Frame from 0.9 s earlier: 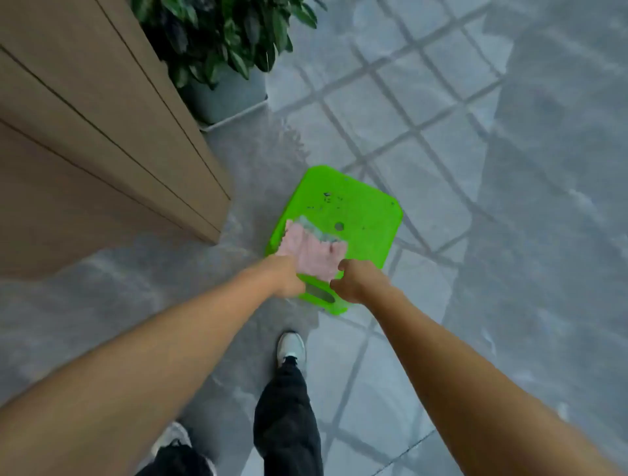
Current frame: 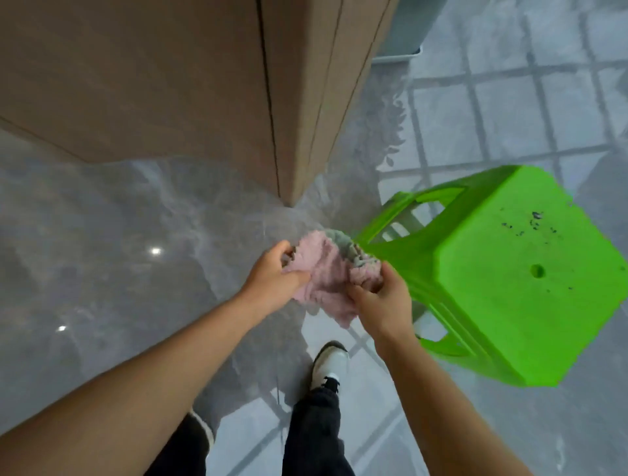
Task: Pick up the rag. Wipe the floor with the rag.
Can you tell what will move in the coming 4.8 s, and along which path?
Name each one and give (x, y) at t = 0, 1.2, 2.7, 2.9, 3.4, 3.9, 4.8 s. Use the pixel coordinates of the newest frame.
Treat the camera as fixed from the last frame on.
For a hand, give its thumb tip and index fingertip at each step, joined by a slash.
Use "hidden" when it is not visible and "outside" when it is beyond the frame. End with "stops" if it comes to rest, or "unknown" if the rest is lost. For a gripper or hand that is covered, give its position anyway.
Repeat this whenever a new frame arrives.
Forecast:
pink and green rag: (332, 274) (235, 193) (172, 169) (140, 175) (214, 175) (111, 188) (152, 196)
left hand: (309, 275)/(305, 264) (171, 219)/(148, 206) (173, 217)/(149, 206) (172, 221)/(153, 209) (171, 218)/(149, 206) (168, 225)/(154, 213) (46, 227)/(38, 220)
right hand: (347, 288)/(357, 281) (210, 209)/(226, 185) (125, 179)/(161, 158) (110, 200)/(119, 174) (210, 192)/(210, 176) (122, 201)/(105, 193) (160, 213)/(159, 188)

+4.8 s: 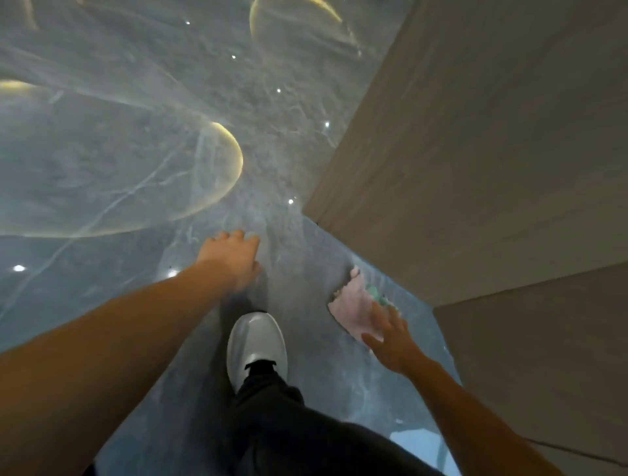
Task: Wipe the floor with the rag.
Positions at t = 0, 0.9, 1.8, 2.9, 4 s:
pink and green rag: (360, 307) (276, 209) (295, 186) (297, 167) (282, 213)
left hand: (258, 260)/(251, 242) (236, 191)/(227, 167) (260, 171)/(263, 155) (260, 168)/(266, 147) (278, 225)/(276, 211)
right hand: (358, 336)/(370, 303) (250, 221)/(282, 208) (276, 171)/(310, 191) (285, 160)/(308, 163) (276, 220)/(290, 230)

